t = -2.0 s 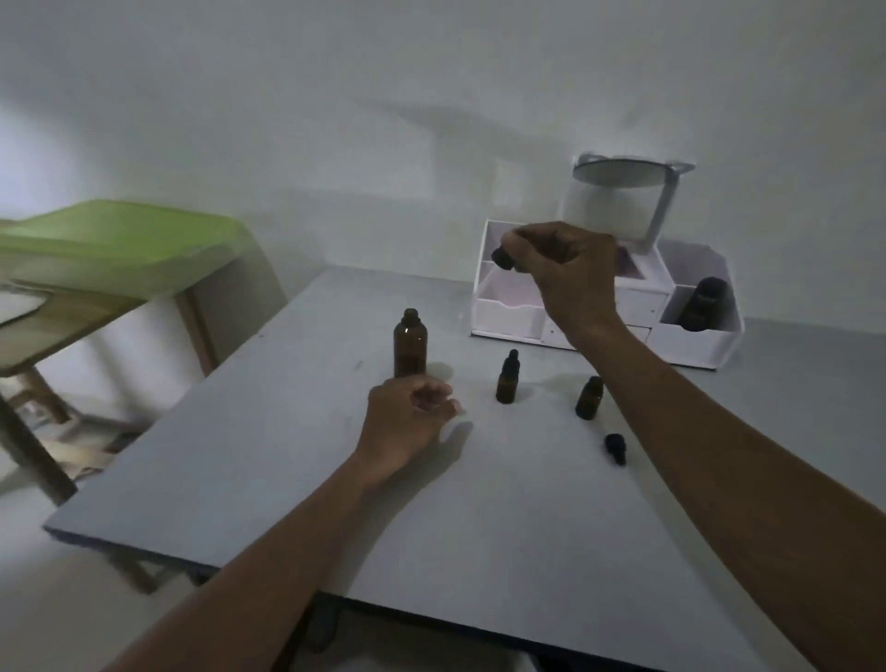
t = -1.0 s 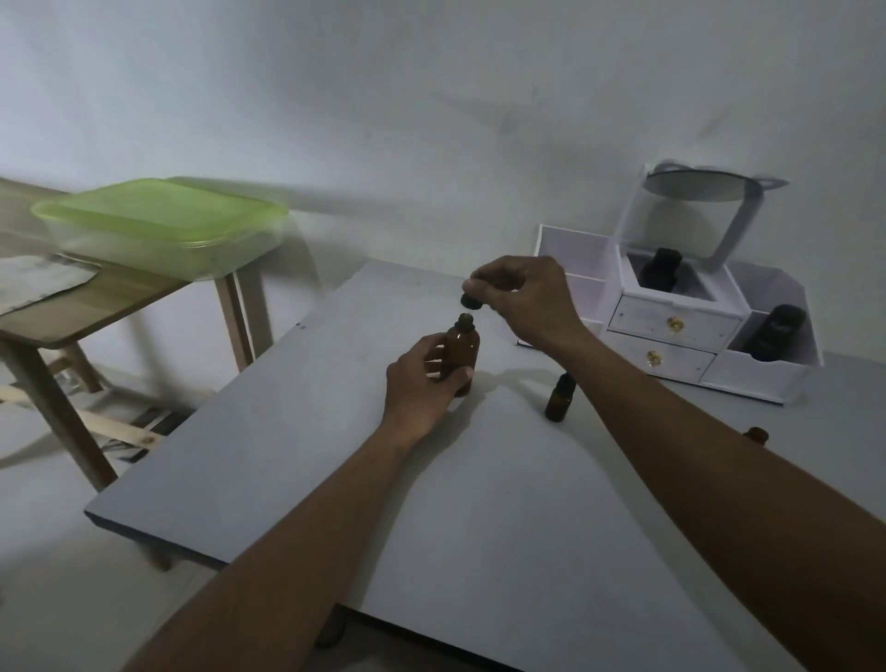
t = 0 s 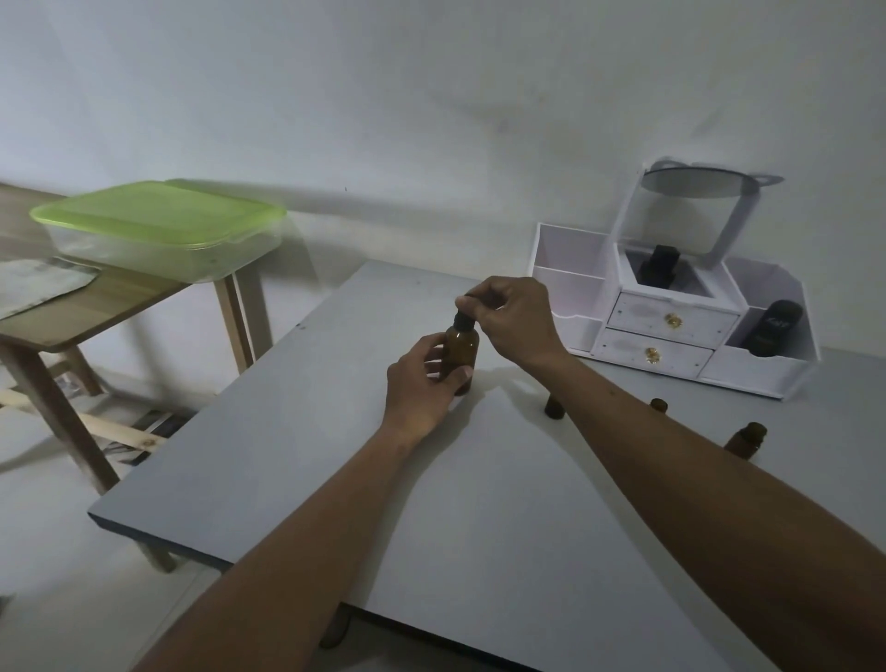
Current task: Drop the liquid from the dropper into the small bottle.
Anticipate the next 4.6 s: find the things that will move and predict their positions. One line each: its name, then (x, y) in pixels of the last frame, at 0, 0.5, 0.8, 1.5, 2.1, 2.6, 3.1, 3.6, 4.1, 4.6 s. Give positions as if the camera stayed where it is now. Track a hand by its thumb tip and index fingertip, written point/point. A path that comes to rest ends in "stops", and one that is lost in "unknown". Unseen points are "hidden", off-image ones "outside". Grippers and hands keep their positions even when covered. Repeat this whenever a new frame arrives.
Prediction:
long glass dropper with black cap: (465, 320) (487, 266) (563, 230) (725, 329) (720, 341) (701, 349) (700, 353) (649, 281) (514, 259) (479, 283)
left hand: (469, 368)/(449, 336) (471, 372)/(445, 331) (474, 384)/(457, 360) (664, 432)/(633, 393) (663, 431)/(656, 411) (659, 427)/(648, 402) (658, 427)/(649, 403) (578, 440)/(564, 421) (467, 376)/(427, 333) (471, 372)/(449, 335)
right hand: (464, 298)/(464, 307) (489, 240)/(489, 247) (569, 200)/(570, 206) (730, 305)/(727, 304) (725, 313)/(727, 315) (703, 322)/(702, 325) (700, 325)/(703, 330) (661, 255)/(662, 256) (522, 239)/(526, 240) (478, 262)/(482, 261)

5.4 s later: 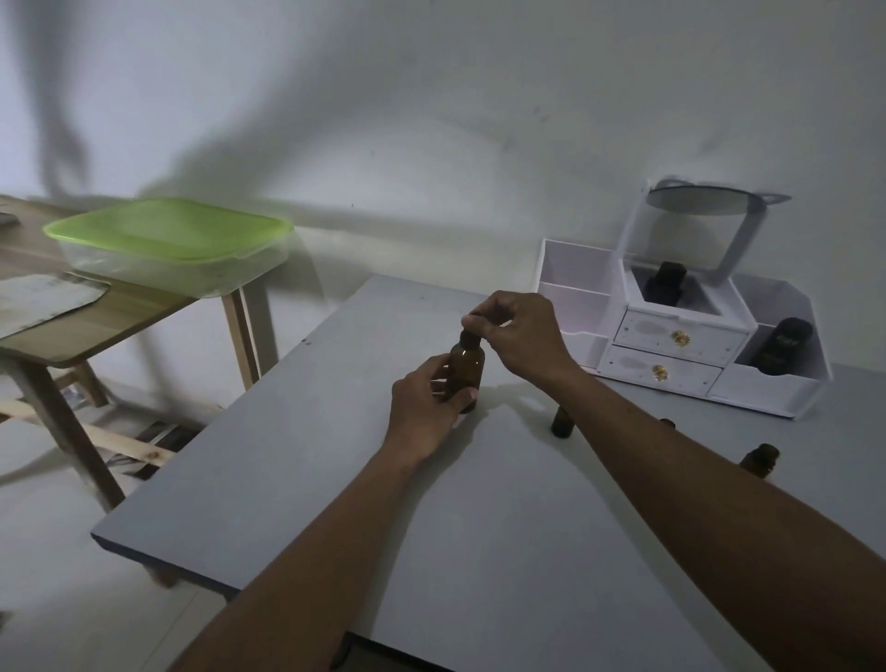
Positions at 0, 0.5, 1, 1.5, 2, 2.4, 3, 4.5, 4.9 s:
long glass dropper with black cap: (471, 338) (493, 276) (635, 266) (730, 349) (718, 358) (708, 367) (683, 307) (471, 333) (471, 333)
left hand: (474, 390)/(453, 354) (474, 395)/(441, 350) (609, 462)/(595, 442) (684, 452)/(639, 405) (679, 446)/(660, 424) (677, 445)/(657, 424) (616, 458)/(596, 432) (480, 411)/(465, 397) (628, 483)/(611, 458)
right hand: (469, 316)/(473, 319) (493, 252)/(495, 256) (646, 241)/(642, 239) (743, 323)/(736, 320) (724, 332)/(721, 330) (713, 342)/(711, 340) (694, 278)/(692, 272) (549, 355)/(546, 336) (719, 518)/(665, 492)

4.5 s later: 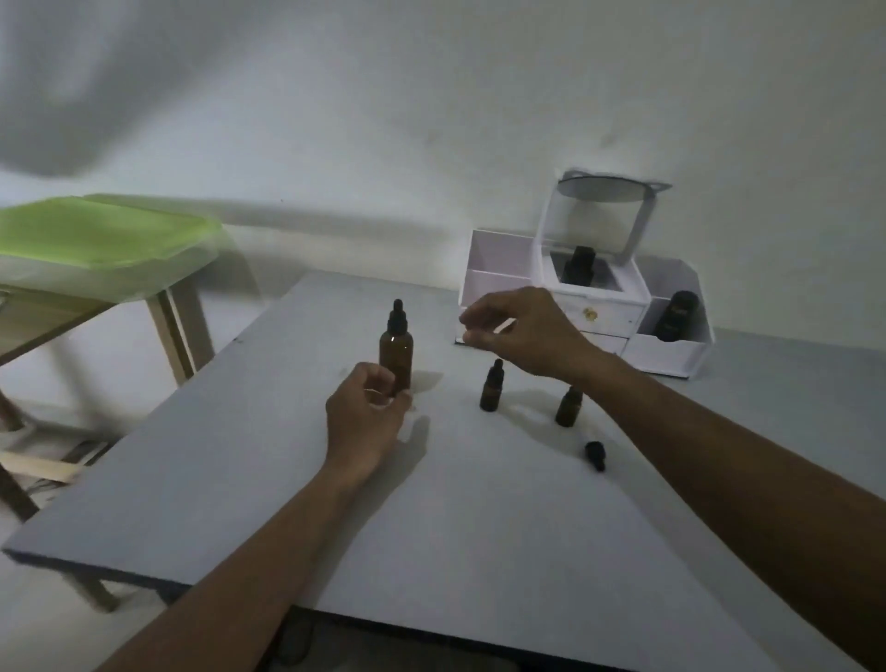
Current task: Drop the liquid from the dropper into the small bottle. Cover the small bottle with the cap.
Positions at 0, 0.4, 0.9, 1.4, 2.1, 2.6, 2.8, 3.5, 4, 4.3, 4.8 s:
small black dropper cap: (595, 453) (595, 456) (615, 367) (576, 383) stops
left hand: (408, 392)/(394, 380) (540, 444)/(527, 424) (577, 417)/(554, 376) (579, 411)/(576, 390) (580, 409)/(578, 391) (578, 409)/(576, 389) (576, 411)/(578, 396) (578, 411)/(580, 393) (579, 411)/(576, 392) (579, 414)/(577, 391) (444, 417)/(428, 392)
right hand: (465, 335)/(462, 318) (618, 466)/(575, 450) (615, 367)/(618, 348) (575, 381)/(577, 363) (571, 387)/(587, 360) (573, 392)/(579, 366) (565, 388)/(583, 366) (567, 389)/(581, 373) (569, 389)/(579, 375) (567, 390)/(581, 368) (527, 360)/(533, 344)

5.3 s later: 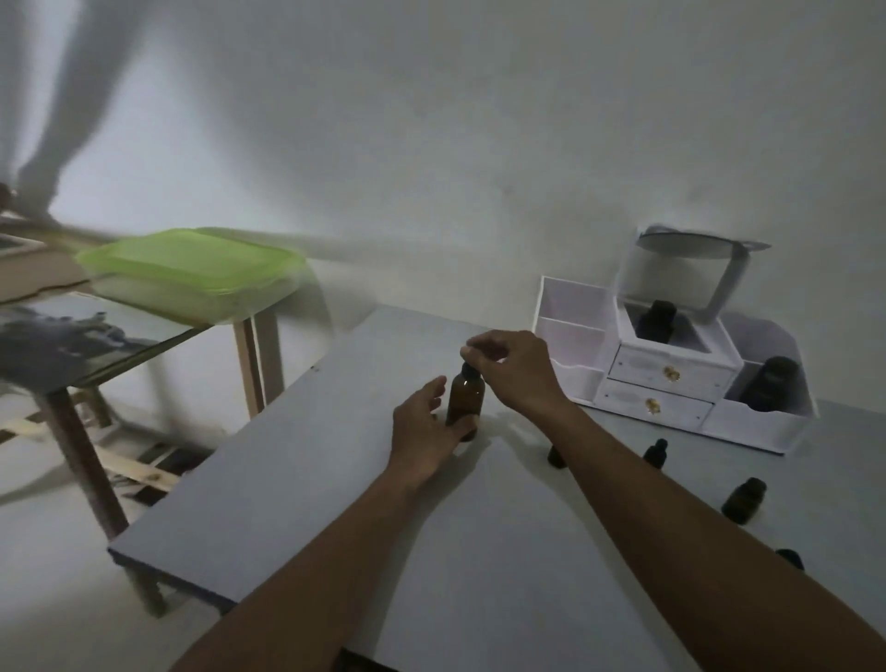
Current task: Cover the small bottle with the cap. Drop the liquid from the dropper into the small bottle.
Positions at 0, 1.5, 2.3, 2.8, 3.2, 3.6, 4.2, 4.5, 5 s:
long glass dropper with black cap: (472, 369) (704, 310) (832, 424) (811, 434) (805, 432) (822, 389) (551, 325) (525, 314) (476, 357)
left hand: (478, 417)/(444, 379) (654, 534)/(635, 511) (774, 513)/(728, 466) (763, 510)/(748, 480) (762, 506)/(745, 479) (756, 521)/(724, 479) (488, 443)/(472, 420) (473, 424)/(443, 385) (480, 417)/(458, 384)
right hand: (467, 347)/(470, 339) (712, 285)/(713, 283) (836, 404)/(836, 401) (823, 413)/(815, 415) (817, 410)/(809, 412) (834, 365)/(830, 361) (557, 307)/(558, 302) (532, 297)/(532, 294) (473, 342)/(474, 338)

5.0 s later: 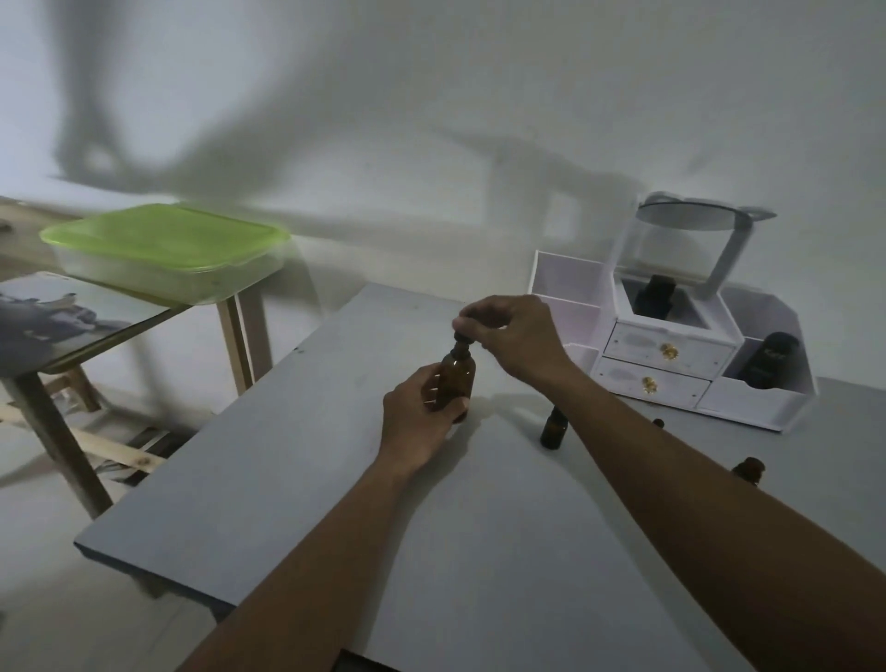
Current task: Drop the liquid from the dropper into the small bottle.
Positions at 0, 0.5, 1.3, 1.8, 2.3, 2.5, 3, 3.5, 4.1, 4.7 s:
long glass dropper with black cap: (464, 335) (461, 349) (528, 252) (805, 324) (850, 400) (842, 403) (826, 411) (830, 395) (600, 318) (496, 289)
left hand: (468, 398)/(446, 364) (471, 398)/(446, 365) (472, 426)/(450, 399) (728, 530)/(699, 492) (767, 500)/(721, 445) (769, 498)/(729, 447) (756, 489)/(743, 460) (757, 492)/(734, 454) (504, 437)/(495, 418) (471, 396)/(435, 355)
right hand: (460, 320)/(461, 315) (457, 328)/(460, 330) (531, 223)/(528, 226) (810, 297)/(810, 301) (853, 376)/(855, 375) (844, 380)/(849, 380) (832, 385)/(828, 390) (836, 372)/(836, 372) (607, 297)/(604, 295) (499, 266)/(497, 269)

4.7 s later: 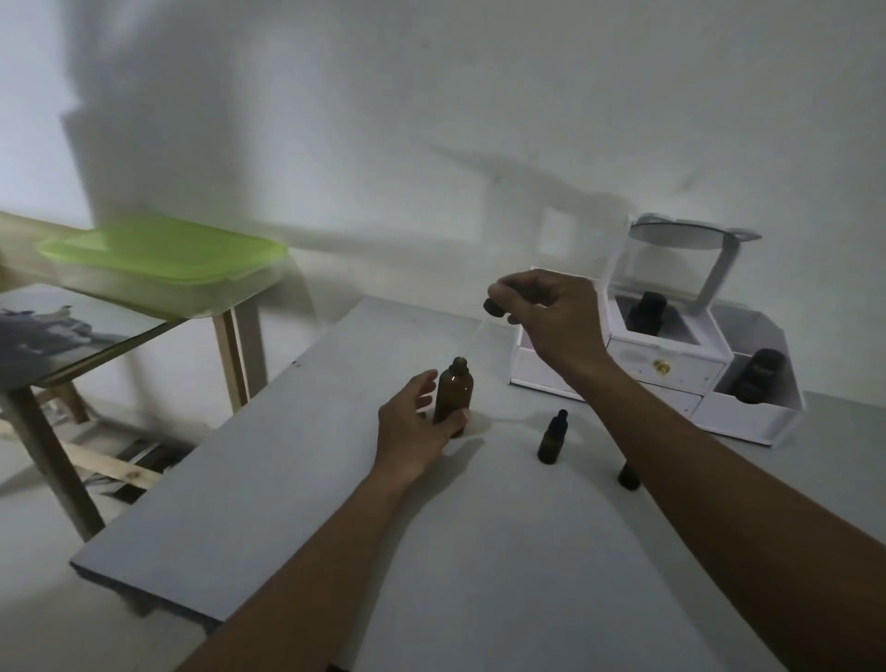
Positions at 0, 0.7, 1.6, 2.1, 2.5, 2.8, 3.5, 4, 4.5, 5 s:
long glass dropper with black cap: (494, 308) (460, 365) (566, 270) (786, 367) (845, 420) (822, 430) (808, 428) (800, 430) (773, 364) (536, 311)
left hand: (469, 412)/(433, 371) (462, 410)/(443, 379) (460, 422)/(455, 405) (714, 517)/(697, 489) (772, 509)/(725, 458) (773, 513)/(745, 480) (745, 503)/(736, 476) (743, 505)/(735, 477) (688, 501)/(666, 469) (445, 417)/(422, 382)
right hand: (497, 286)/(496, 288) (456, 345)/(458, 346) (572, 246)/(570, 247) (791, 343)/(788, 345) (841, 396)/(845, 400) (826, 407)/(823, 410) (809, 404)/(805, 406) (804, 405)/(802, 409) (781, 338)/(777, 339) (541, 291)/(538, 290)

